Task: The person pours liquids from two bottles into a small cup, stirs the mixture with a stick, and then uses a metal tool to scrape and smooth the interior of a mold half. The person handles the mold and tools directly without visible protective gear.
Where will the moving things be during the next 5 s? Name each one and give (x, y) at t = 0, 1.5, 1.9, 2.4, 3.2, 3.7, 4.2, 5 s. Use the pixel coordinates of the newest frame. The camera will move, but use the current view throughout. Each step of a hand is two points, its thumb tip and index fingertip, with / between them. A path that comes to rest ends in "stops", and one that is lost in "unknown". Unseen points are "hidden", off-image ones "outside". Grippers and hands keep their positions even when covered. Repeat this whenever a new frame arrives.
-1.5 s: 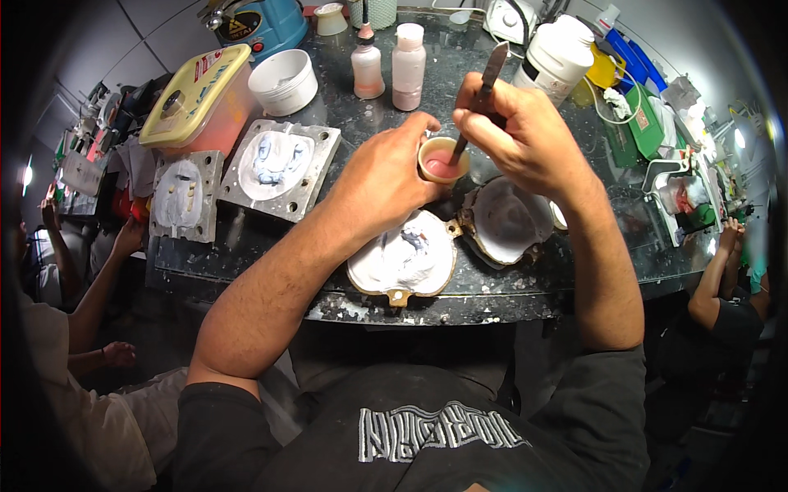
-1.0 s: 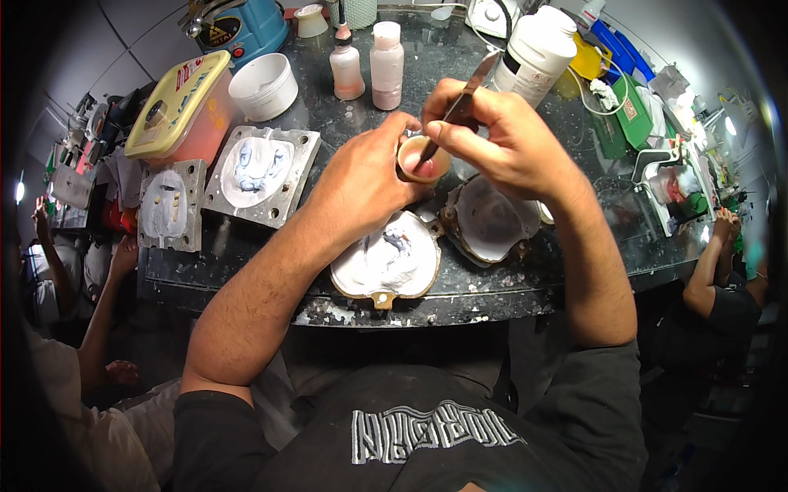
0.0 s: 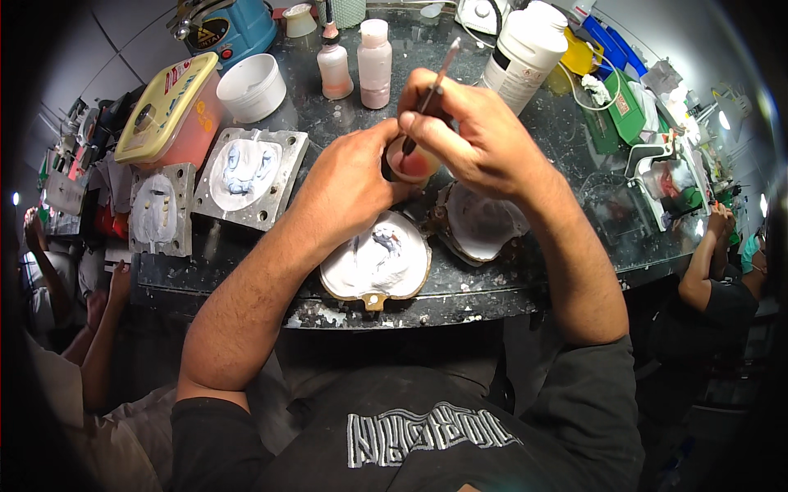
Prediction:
dark-handled mixing spatula: (430, 98) (451, 107) (444, 102) (442, 99) (459, 104) (447, 107) (447, 109) (461, 103)
right hand: (410, 121)/(424, 120) (424, 121)/(430, 116) (422, 117)/(427, 113) (420, 114)/(426, 110) (429, 112)/(435, 107) (425, 116)/(433, 116) (424, 118)/(428, 122) (431, 115)/(438, 111)

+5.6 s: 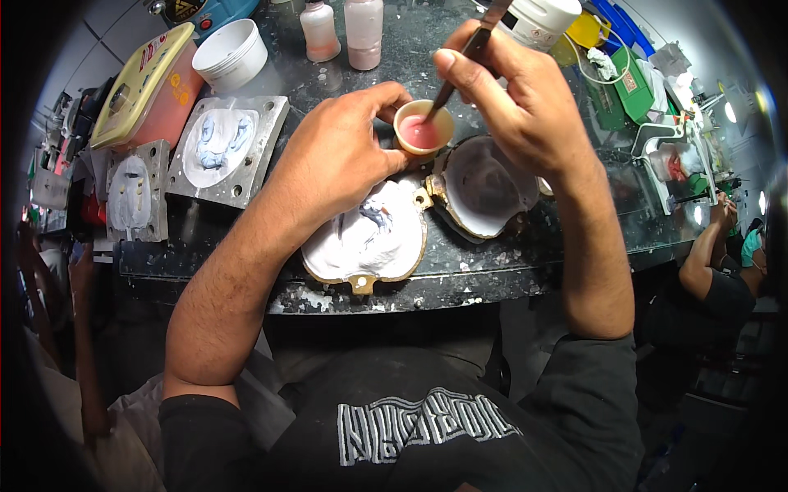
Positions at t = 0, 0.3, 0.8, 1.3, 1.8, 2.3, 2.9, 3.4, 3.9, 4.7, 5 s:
small orange mixing cup: (422, 128) (413, 125) (412, 123) (413, 123) (412, 123) (413, 124) (411, 127) (412, 125) (408, 128) (398, 126) (399, 126)
dark-handled mixing spatula: (465, 59) (453, 67) (451, 63) (451, 62) (466, 49) (469, 54) (475, 58) (476, 69) (471, 70) (479, 64) (481, 66)
left hand: (403, 159)/(411, 110) (402, 156)/(404, 104) (408, 158)/(406, 109) (412, 160)/(407, 112) (407, 160)/(404, 112) (420, 162)/(409, 115) (409, 161)/(401, 116) (414, 171)/(402, 118) (407, 168)/(401, 124) (397, 165)/(392, 127) (397, 164)/(390, 124)
right hand: (433, 78)/(432, 76) (428, 76)/(432, 79) (421, 74)/(428, 69) (423, 74)/(428, 70) (429, 68)/(435, 65) (427, 75)/(433, 75) (456, 54)/(450, 62) (477, 45)/(461, 59) (488, 46)/(466, 59) (467, 47)/(461, 55) (462, 53)/(458, 62)

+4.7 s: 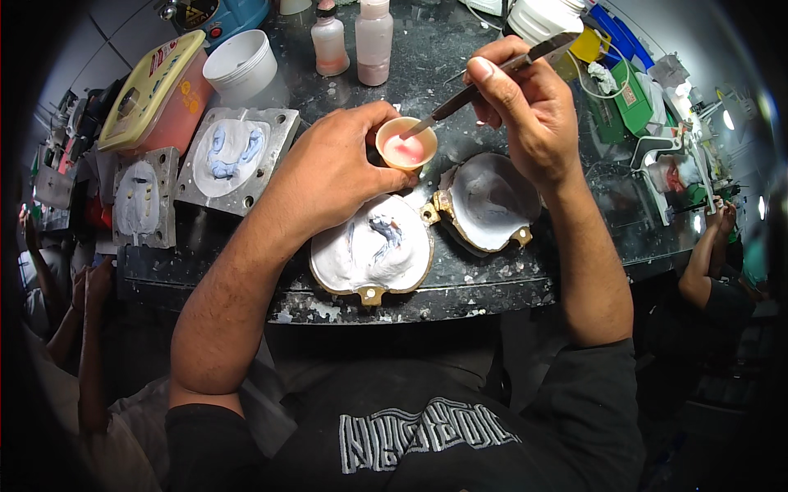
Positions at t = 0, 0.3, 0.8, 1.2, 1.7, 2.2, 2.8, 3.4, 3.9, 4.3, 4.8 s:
dark-handled mixing spatula: (485, 86) (487, 88) (473, 92) (496, 82) (472, 83) (498, 86) (486, 100) (497, 99) (520, 110) (519, 148) (599, 135)
left hand: (404, 182)/(399, 145) (404, 182)/(397, 142) (384, 176)/(391, 133) (382, 176)/(390, 132) (385, 176)/(391, 135) (404, 184)/(391, 139) (407, 186)/(386, 135) (408, 186)/(387, 134) (394, 196)/(374, 89) (401, 233)/(379, 81) (412, 163)/(341, 40)
right hand: (474, 69)/(468, 77) (469, 75)/(464, 83) (486, 69)/(466, 79) (512, 63)/(495, 69) (482, 51)/(480, 79) (490, 64)/(480, 71) (452, 92)/(458, 94) (472, 81)/(473, 87) (511, 74)/(505, 76) (515, 91)/(507, 94) (583, 63)/(587, 95)

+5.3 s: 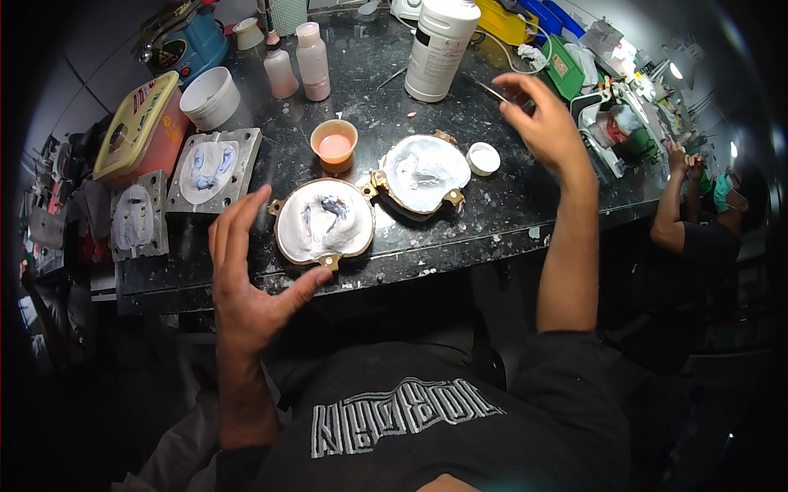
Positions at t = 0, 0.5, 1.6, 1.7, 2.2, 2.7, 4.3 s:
large white labeled bottle: (440, 47) (440, 47) (563, 147) (561, 159) (557, 156) (560, 154) (575, 127)
left hand: (318, 264)/(258, 188) (345, 262)/(280, 177) (336, 261)/(283, 178) (337, 262)/(284, 179) (336, 261)/(287, 181) (335, 262)/(289, 181) (147, 480)/(51, 333)
right hand: (501, 113)/(502, 91) (491, 179)/(502, 140) (551, 184)/(549, 131) (549, 193)/(549, 144) (549, 189)/(539, 141) (556, 181)/(544, 140) (491, 187)/(497, 162)

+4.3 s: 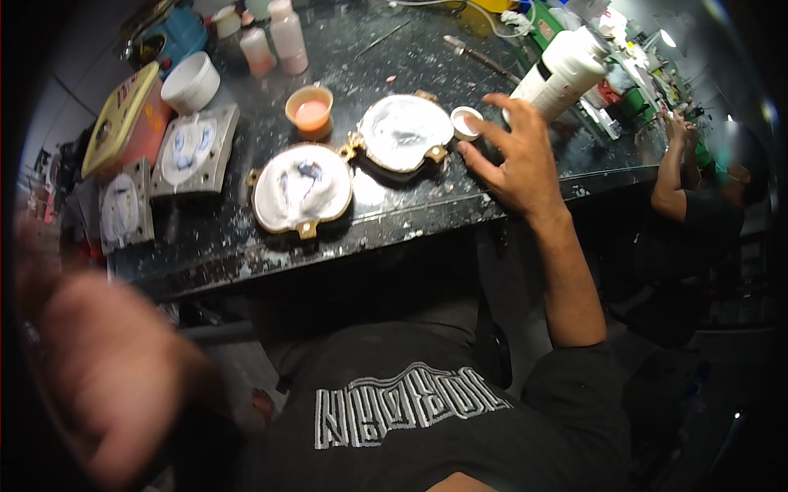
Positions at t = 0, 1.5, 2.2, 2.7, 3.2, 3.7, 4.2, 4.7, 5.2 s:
brass flask half with plaster mold: (302, 188) (276, 214) (286, 222) (293, 222) (291, 222) (289, 218) (289, 215) (276, 207) (273, 204)
right hand: (469, 147)/(473, 121) (368, 219)/(339, 193) (366, 257)/(335, 226) (374, 259)/(356, 230) (363, 261)/(344, 233) (391, 235)/(389, 222) (494, 106)/(496, 122) (403, 36)/(404, 30) outside

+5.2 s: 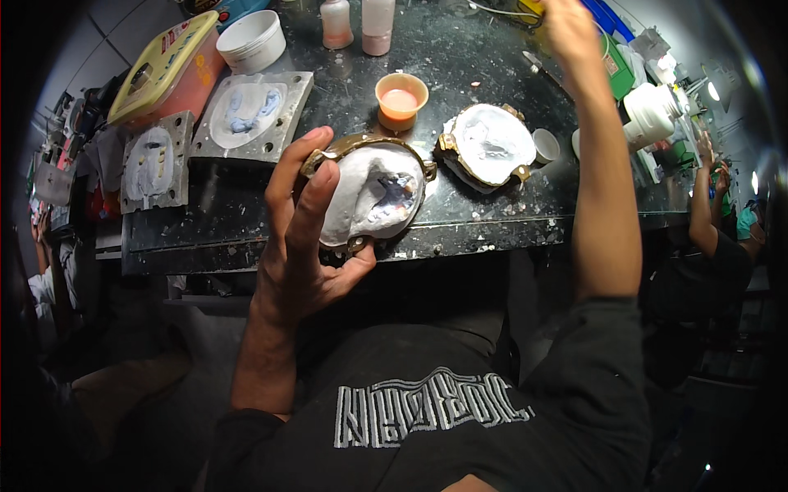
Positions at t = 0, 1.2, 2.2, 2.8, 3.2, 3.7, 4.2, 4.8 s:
thin metal carving tool: hidden (503, 240) (503, 245) (480, 280) (475, 291) (465, 315) (474, 309) (477, 297)
left hand: (368, 235)/(343, 161) (376, 245)/(357, 201) (385, 248)/(343, 177) (373, 235)/(378, 207) (367, 235)/(369, 192) (371, 238)/(372, 197) (375, 236)/(385, 226) (370, 237)/(386, 223)
right hand: (539, 12)/(545, 1) (434, 232)/(444, 219) (435, 239)/(444, 221) (425, 256)/(435, 234) (423, 256)/(433, 241) (415, 267)/(423, 246) (421, 266)/(430, 247) (423, 254)/(432, 240)

